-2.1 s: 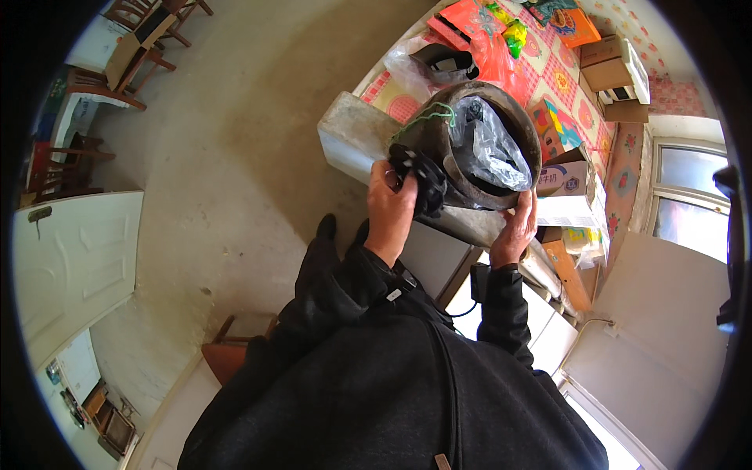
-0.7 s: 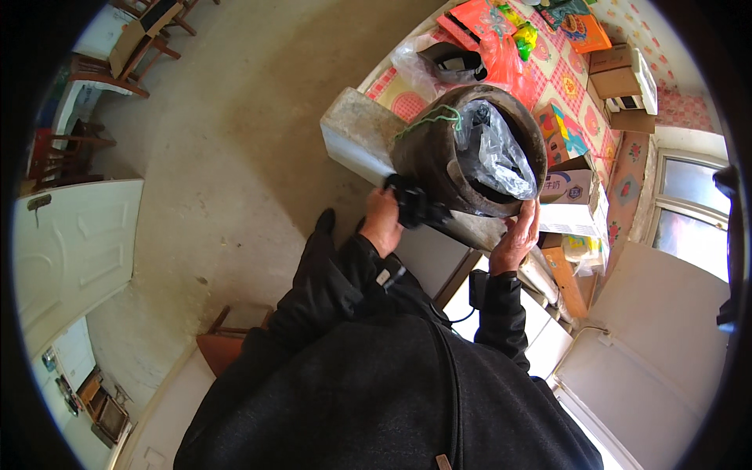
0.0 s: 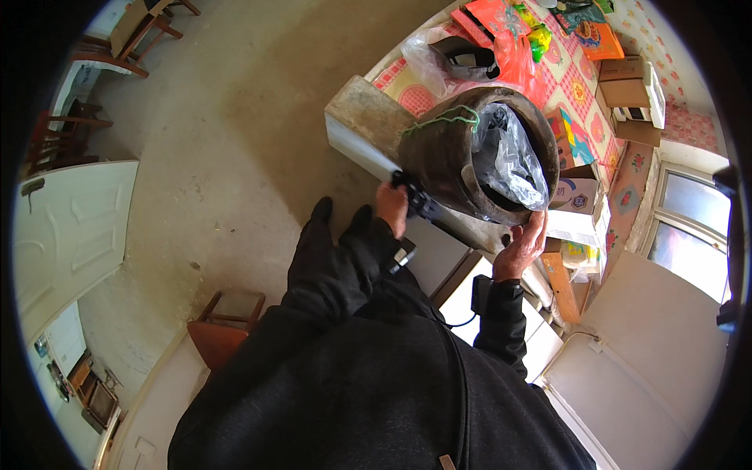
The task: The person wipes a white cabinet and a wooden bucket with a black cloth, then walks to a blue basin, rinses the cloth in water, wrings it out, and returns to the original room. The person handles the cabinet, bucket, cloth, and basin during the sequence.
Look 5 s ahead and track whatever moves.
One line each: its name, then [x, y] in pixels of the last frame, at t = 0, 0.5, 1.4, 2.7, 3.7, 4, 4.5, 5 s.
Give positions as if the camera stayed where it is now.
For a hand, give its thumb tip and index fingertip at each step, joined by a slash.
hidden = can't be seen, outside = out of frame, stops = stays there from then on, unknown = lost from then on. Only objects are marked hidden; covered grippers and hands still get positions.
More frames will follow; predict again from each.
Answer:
black cloth: [415, 195] [434, 211] [419, 158] [404, 153] [393, 55] [456, 97] [485, 112] [499, 106]
dark brown bucket-like jar: [481, 155] [480, 155] [488, 156] [485, 174] [485, 161] [483, 170] [474, 194] [474, 216]
green string: [450, 117] [450, 117] [450, 117] [451, 144] [514, 139] stops
left hand: [405, 185]/[406, 180] [428, 195]/[439, 196] [416, 165]/[407, 150] [428, 131]/[425, 128] [386, 5]/[402, 16] [447, 99]/[447, 96] [463, 115]/[481, 98] [492, 101]/[496, 100]
right hand: [543, 212]/[539, 199] [542, 210]/[537, 198] [534, 215]/[535, 200] [529, 232]/[532, 220] [525, 214]/[529, 203] [518, 227]/[531, 216] [532, 251]/[525, 241] [528, 268]/[519, 252]

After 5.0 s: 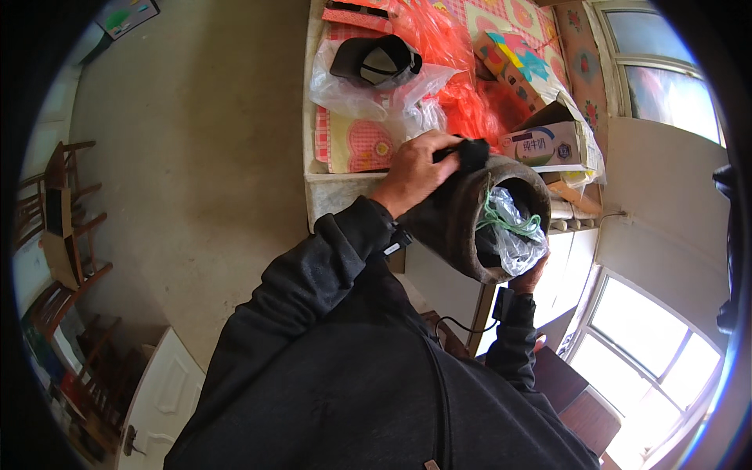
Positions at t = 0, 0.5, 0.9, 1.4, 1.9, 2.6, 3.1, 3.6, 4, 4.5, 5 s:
black cloth: [468, 155] [471, 172] [450, 192] [441, 247] [444, 273] [395, 172] [415, 171] [396, 222] [405, 241] [409, 210] [412, 235]
dark brown bucket-like jar: [482, 219] [481, 221] [477, 220] [471, 215] [471, 207] [475, 209] [478, 211] [475, 211] stops
left hand: [460, 158]/[460, 145] [451, 186]/[463, 165] [441, 197]/[450, 176] [430, 264]/[441, 240] [432, 282]/[442, 266] [392, 177]/[387, 173] [406, 179]/[408, 160] [394, 227]/[388, 215] [404, 236]/[402, 226] [409, 225]/[399, 207] [416, 227]/[403, 224]

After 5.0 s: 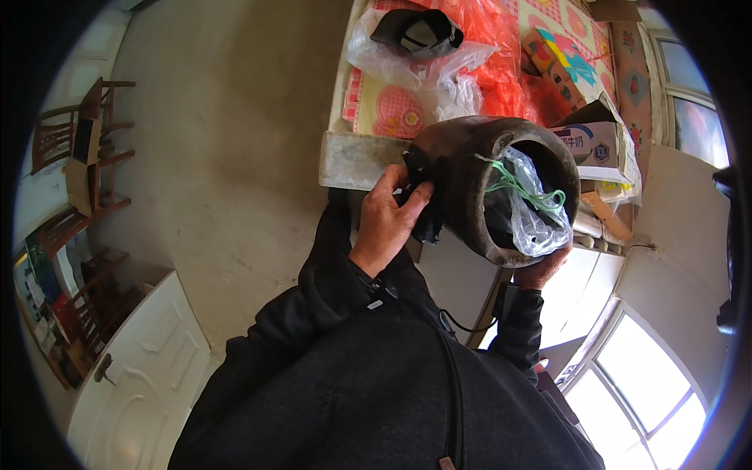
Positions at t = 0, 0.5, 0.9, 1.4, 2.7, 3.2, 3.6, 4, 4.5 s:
black cloth: [421, 197] [431, 236] [392, 206] [412, 250] [477, 206] [505, 147] [496, 156] [466, 119] [455, 117]
dark brown bucket-like jar: [497, 189] [493, 180] [495, 171] [493, 167] [478, 164] [465, 181] [454, 187] [456, 193] [468, 198]
left hand: [426, 188]/[413, 185] [431, 229]/[424, 217] [390, 194]/[384, 192] [411, 245]/[407, 240] [453, 174]/[431, 134] [426, 193]/[404, 149] [401, 208]/[382, 168] [411, 218]/[389, 177] [444, 215]/[402, 172]
right hand: [569, 235]/[558, 215] [558, 227]/[553, 210] [557, 226]/[562, 204] [418, 269]/[432, 242] [484, 207]/[486, 197] [511, 157]/[505, 148] [502, 163]/[496, 153] [478, 126]/[463, 116] [472, 120]/[452, 115]

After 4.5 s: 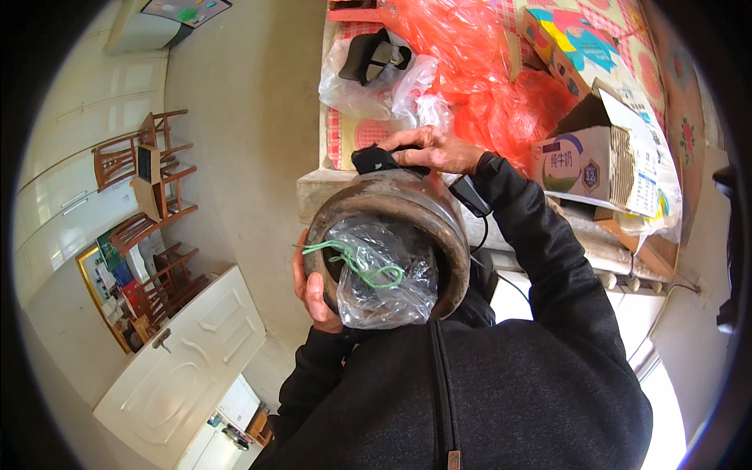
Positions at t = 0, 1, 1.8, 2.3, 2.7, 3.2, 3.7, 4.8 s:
black cloth: [382, 160] [411, 163] [385, 159] [381, 179] [430, 188] [372, 167] [376, 168] hidden
left hand: [310, 277]/[307, 233] [315, 280]/[318, 232] [325, 280]/[321, 235] [322, 282]/[320, 233] [322, 279]/[323, 231] [328, 279]/[320, 233] [337, 283]/[326, 236] [345, 260]/[326, 223]
right hand: [400, 160]/[384, 157] [430, 171]/[411, 161] [393, 157]/[381, 158] [416, 183]/[388, 176] [462, 192]/[429, 184] [376, 164]/[365, 166] [378, 166]/[369, 169] [471, 170]/[460, 160]

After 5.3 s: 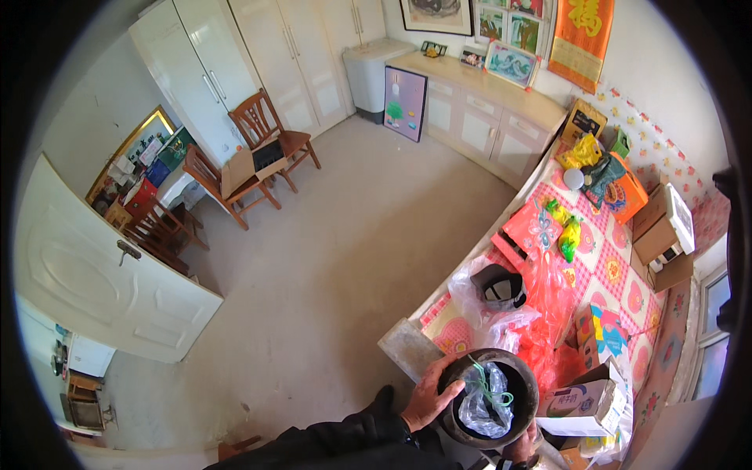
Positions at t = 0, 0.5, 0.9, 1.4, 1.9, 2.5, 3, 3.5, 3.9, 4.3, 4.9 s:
black cloth: hidden hidden hidden [444, 447] [467, 461] [510, 436] [504, 432] [457, 440] [480, 433] [445, 450] [399, 435]
left hand: [461, 383]/[454, 357] [461, 379]/[455, 354] [456, 380]/[453, 355] [450, 384]/[452, 356] [417, 381]/[418, 369] [423, 411]/[423, 410] [411, 408]/[414, 398] [429, 433]/[429, 434] [445, 432]/[447, 435] [429, 457]/[442, 432] [386, 439]/[391, 430]
right hand: [514, 420]/[519, 406] [467, 436]/[473, 422] [455, 427]/[467, 414] [452, 442]/[451, 431] [455, 468]/[476, 457] [506, 443]/[513, 434] [501, 434]/[512, 424] [457, 447]/[470, 437] [481, 437]/[484, 432] [454, 460]/[454, 448] [404, 442]/[404, 438]

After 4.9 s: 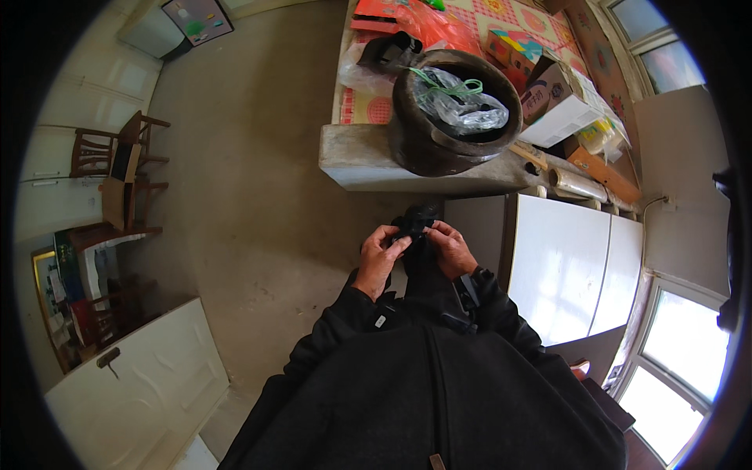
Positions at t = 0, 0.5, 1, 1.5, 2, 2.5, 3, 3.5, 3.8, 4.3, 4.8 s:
black cloth: [416, 226] [405, 238] [400, 220] [368, 175] [362, 152] [337, 156] [334, 150] [359, 143] [329, 191] [456, 217] [473, 162]
left hand: [408, 239]/[404, 228] [388, 234]/[393, 234] [394, 228]/[391, 214] [367, 237]/[372, 232] [327, 244]/[337, 243] [301, 252]/[309, 252] [300, 257]/[308, 256] [302, 255]/[309, 255] [307, 246]/[313, 246] [332, 187]/[331, 171] [340, 182]/[333, 162]
right hand: [427, 229]/[422, 226] [414, 229]/[413, 230] [407, 216]/[401, 214] [371, 172]/[380, 168] [368, 164]/[390, 139] [348, 162]/[347, 144] [350, 154]/[350, 140] [362, 147]/[367, 142] [343, 194]/[339, 181] [470, 206]/[479, 201] [465, 176]/[473, 167]

